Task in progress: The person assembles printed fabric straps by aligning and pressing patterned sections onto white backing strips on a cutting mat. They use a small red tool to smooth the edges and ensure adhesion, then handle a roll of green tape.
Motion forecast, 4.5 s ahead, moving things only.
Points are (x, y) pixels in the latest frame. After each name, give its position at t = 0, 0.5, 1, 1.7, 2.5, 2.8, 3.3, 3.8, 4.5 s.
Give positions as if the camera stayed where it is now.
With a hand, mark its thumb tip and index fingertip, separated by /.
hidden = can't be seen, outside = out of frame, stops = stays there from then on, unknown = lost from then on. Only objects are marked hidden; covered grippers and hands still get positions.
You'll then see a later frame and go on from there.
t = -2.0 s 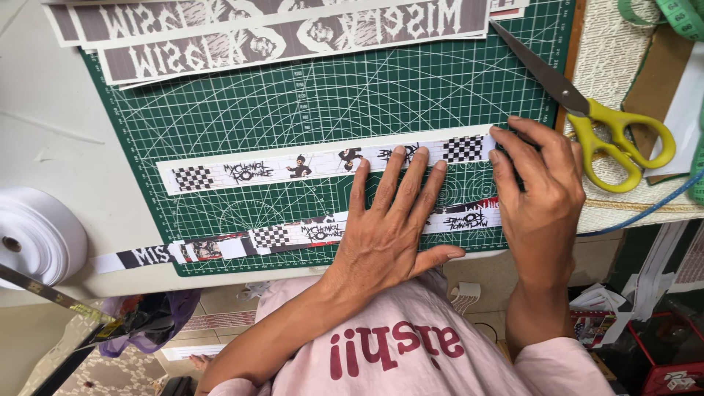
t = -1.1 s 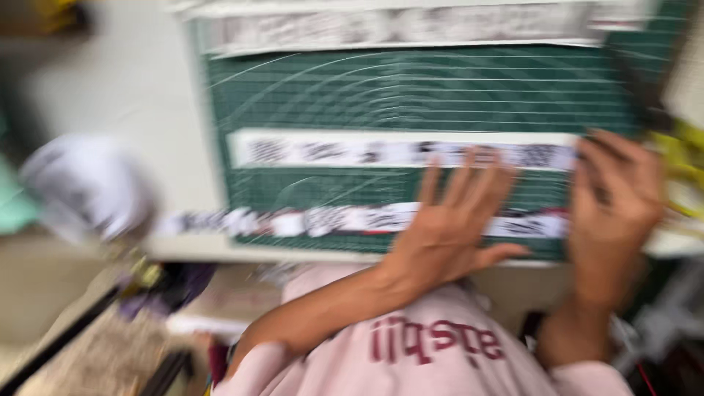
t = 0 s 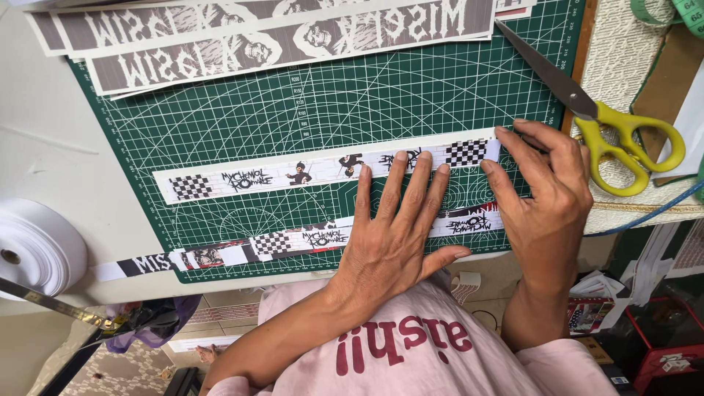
white printed fabric strap with checkered ends: (328, 169) (344, 159) (362, 146) (354, 147) (358, 151) (320, 166) (309, 167) stops
left hand: (468, 254)/(441, 169) (471, 252)/(443, 165) (474, 254)/(448, 167) (209, 245)/(149, 191) (207, 262)/(171, 191) (200, 259)/(167, 192) (183, 261)/(164, 195) stops
right hand: (484, 161)/(501, 134) (498, 168)/(516, 143) (524, 158)/(520, 167) (540, 160)/(536, 163) (528, 171)/(543, 197) (477, 186)/(492, 158) (456, 178)/(470, 152) (463, 178)/(477, 151) (463, 175)/(479, 148)

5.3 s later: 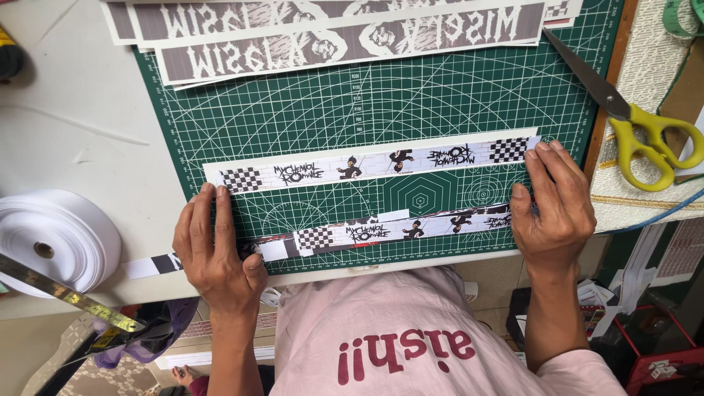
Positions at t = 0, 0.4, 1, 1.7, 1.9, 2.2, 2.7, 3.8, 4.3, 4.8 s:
white printed fabric strap with checkered ends: (376, 165) (380, 165) (390, 164) (385, 168) (380, 164) (374, 164) (380, 163) (381, 173) (385, 188) (387, 185)
left hand: (251, 253)/(224, 190) (257, 251)/(227, 188) (264, 256)/(227, 192) (265, 253)/(226, 189) (259, 249)/(227, 187) (249, 254)/(221, 191) (255, 252)/(227, 188) (219, 266)/(215, 193) (205, 266)/(216, 201) (312, 241)/(280, 200)
right hand: (517, 177)/(529, 153) (526, 182)/(536, 158) (549, 191)/(559, 166) (532, 187)/(545, 160) (535, 179)/(546, 152) (521, 172)/(531, 148) (526, 170)/(539, 145) (539, 175)/(547, 154) (565, 169)/(560, 163) (514, 175)/(511, 163)

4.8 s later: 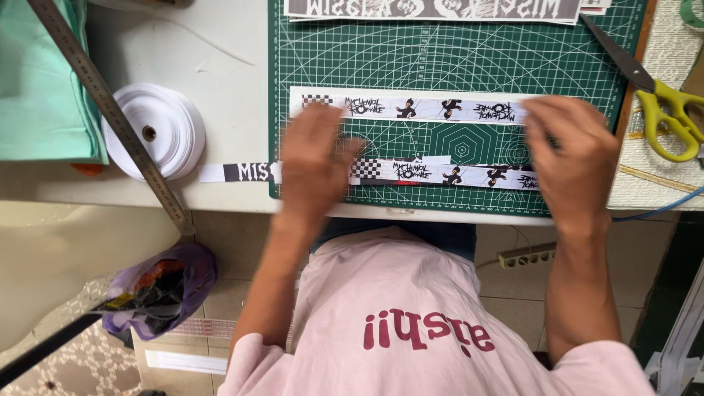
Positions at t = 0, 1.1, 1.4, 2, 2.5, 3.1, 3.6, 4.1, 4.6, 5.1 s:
white printed fabric strap with checkered ends: (430, 109) (426, 109) (426, 109) (426, 110) (427, 110) (442, 112) (422, 115) (435, 124) (433, 125) (428, 123)
left hand: (364, 140)/(346, 110) (454, 170)/(429, 111) (453, 170)/(429, 113) (452, 174)/(429, 116) (451, 172)/(430, 116) (387, 163)/(364, 116) (341, 171)/(313, 125) (353, 174)/(323, 124) (349, 174)/(320, 124) (347, 173)/(320, 126)
right hand: (530, 119)/(529, 107) (450, 90)/(458, 72) (451, 89)/(458, 72) (452, 91)/(459, 74) (452, 90)/(459, 73) (520, 109)/(527, 87) (533, 156)/(552, 135) (545, 171)/(554, 147) (551, 179)/(559, 161) (543, 162)/(554, 146)

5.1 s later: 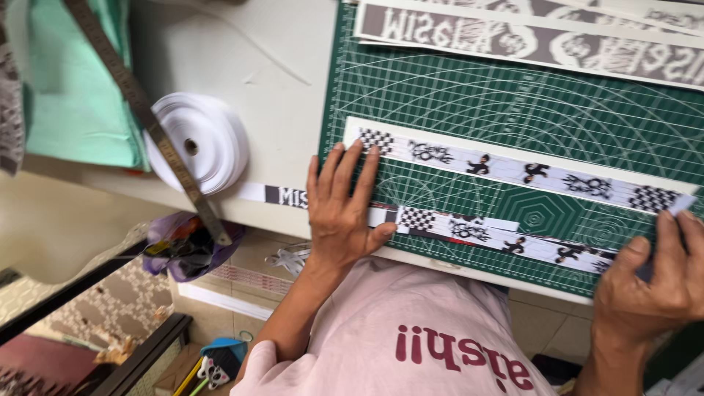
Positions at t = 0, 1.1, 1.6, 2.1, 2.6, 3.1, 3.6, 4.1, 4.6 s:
white printed fabric strap with checkered ends: (509, 169) (499, 166) (503, 167) (513, 170) (510, 171) (514, 171) (514, 167) (516, 167) (529, 174)
right hand: (647, 243)/(667, 221) (629, 228)/(648, 208) (630, 230)/(653, 209) (652, 248)/(671, 224) (645, 247)/(669, 223) (652, 241)/(669, 222) (652, 236)/(668, 215) (655, 245)/(675, 220) (664, 245)/(691, 219)

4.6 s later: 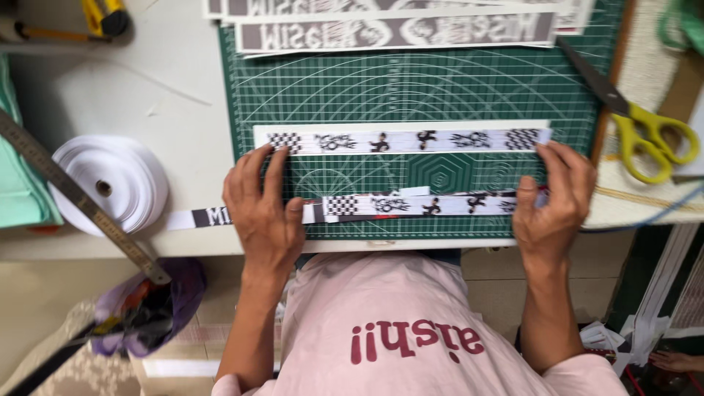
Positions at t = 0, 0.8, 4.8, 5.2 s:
white printed fabric strap with checkered ends: (404, 142) (391, 142) (431, 71) (431, 71)
left hand: (302, 195)/(281, 149) (250, 203)/(268, 168) outside outside
right hand: (522, 173)/(540, 151) (631, 196)/(617, 176) unknown

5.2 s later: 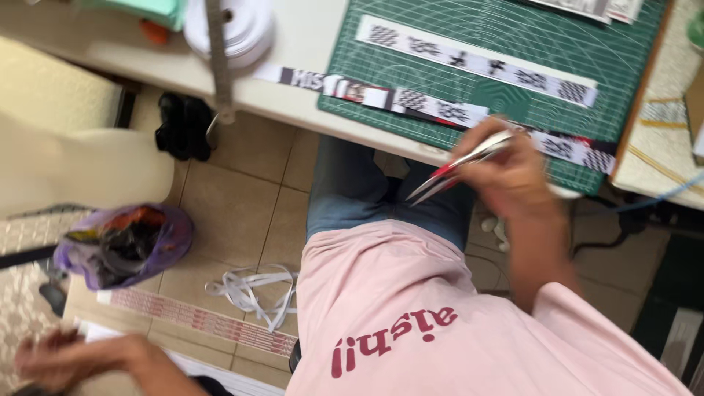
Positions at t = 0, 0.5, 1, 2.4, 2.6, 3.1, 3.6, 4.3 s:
small red thread snips: (453, 171) (467, 171) (541, 127) (689, 146) (698, 167) (684, 206) (667, 189) (509, 131)
thin roll of green tape: hidden hidden hidden outside outside outside (688, 35) (489, 77)
left hand: (128, 265)/(84, 259) (465, 173)/(466, 168) (417, 109)/(421, 98) (624, 12)/outside outside outside (688, 20)/(685, 32) (467, 97)/(474, 99)
right hand: (467, 171)/(474, 153) (458, 189)/(472, 175) (555, 131)/(523, 119) outside/(662, 147) outside/(672, 160) outside/(663, 195) (663, 178)/(636, 187) (480, 121)/(490, 111)

